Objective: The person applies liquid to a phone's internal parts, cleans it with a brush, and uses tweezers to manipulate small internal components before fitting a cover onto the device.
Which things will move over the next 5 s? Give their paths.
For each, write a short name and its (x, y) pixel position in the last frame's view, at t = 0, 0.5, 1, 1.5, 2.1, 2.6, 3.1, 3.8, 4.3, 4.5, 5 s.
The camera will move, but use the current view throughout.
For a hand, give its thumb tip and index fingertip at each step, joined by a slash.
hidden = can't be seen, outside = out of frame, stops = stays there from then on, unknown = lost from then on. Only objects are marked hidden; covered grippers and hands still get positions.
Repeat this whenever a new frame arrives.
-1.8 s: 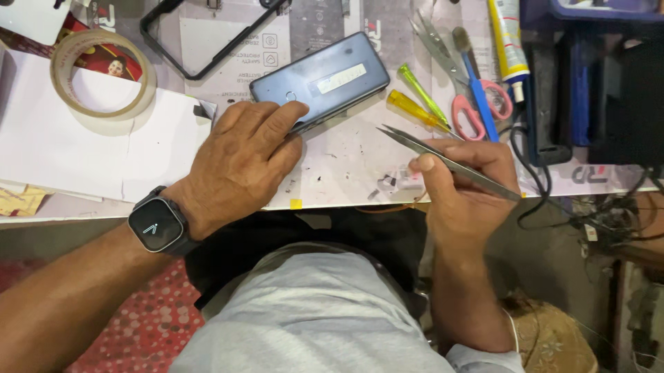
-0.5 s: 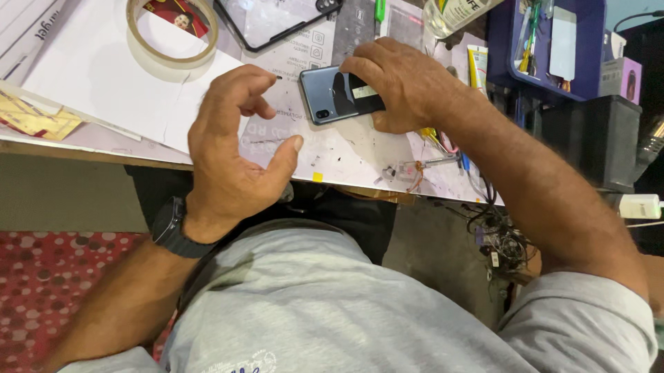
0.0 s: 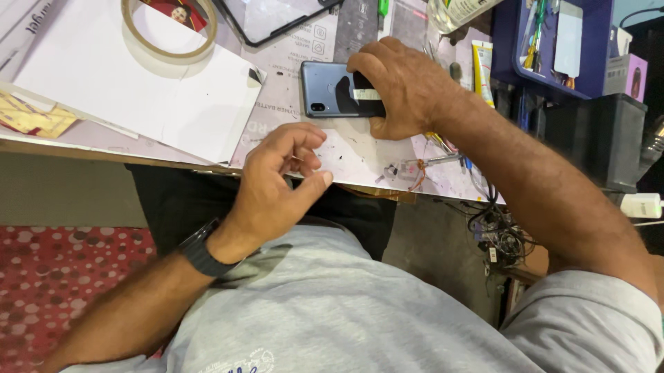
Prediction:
dark blue smartphone: (359, 90) (357, 64) (361, 85) (365, 95) (371, 100) (371, 100) (375, 95) (372, 68) (381, 100) (370, 118) (353, 133)
left hand: (327, 176)/(322, 141) (338, 124)/(314, 61) (359, 119)/(350, 59) (358, 123)/(351, 60) (368, 121)/(353, 56) (375, 127)/(358, 52) (374, 108)/(357, 62) (334, 72)/(333, 89) (329, 106)/(331, 93) (323, 112)/(323, 82) (327, 130)/(323, 112)
right hand: (374, 121)/(353, 64) (380, 110)/(376, 40) (391, 134)/(378, 68) (390, 148)/(373, 69) (392, 149)/(369, 77) (392, 154)/(370, 79) (386, 145)/(380, 79) (380, 129)/(415, 42) (405, 129)/(416, 113) (389, 142)/(405, 127) (382, 151)/(392, 134)

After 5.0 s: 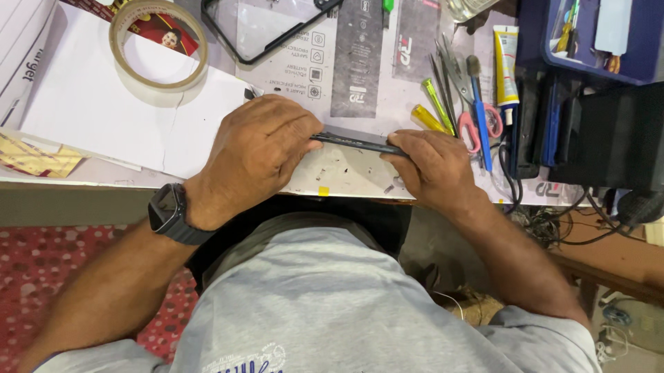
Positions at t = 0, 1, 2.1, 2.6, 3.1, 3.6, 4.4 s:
left hand: (321, 144)/(315, 127) (332, 153)/(327, 128) (338, 150)/(335, 134) (339, 147)/(336, 137) (322, 148)/(318, 134) stops
right hand: (387, 157)/(397, 139) (385, 157)/(395, 137) (386, 155)/(398, 134) (359, 149)/(372, 135) (356, 150)/(371, 137) (400, 154)/(409, 129) (399, 156)/(407, 136)

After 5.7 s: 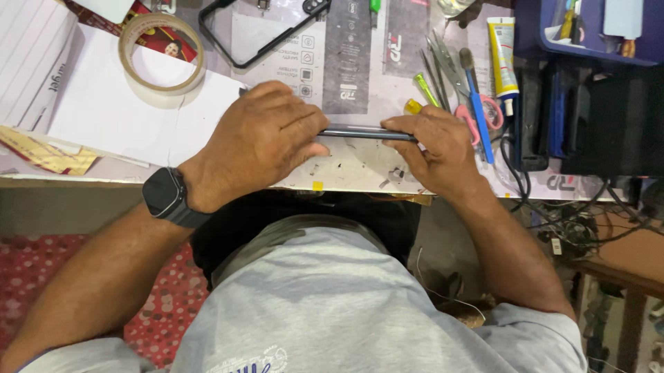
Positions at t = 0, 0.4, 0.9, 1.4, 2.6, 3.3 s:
dark blue smartphone: (358, 133) (357, 131) (365, 122) (379, 132) (352, 130) (365, 111)
left hand: (324, 150)/(322, 124) (324, 138)/(325, 123) (319, 125)/(322, 109) (370, 139)/(379, 115) (324, 135)/(318, 116) (345, 121)/(348, 106)
right hand: (389, 142)/(390, 124) (392, 141)/(397, 122) (399, 143)/(407, 126) (383, 145)/(400, 125) (382, 141)/(397, 131) (384, 118)/(383, 104)

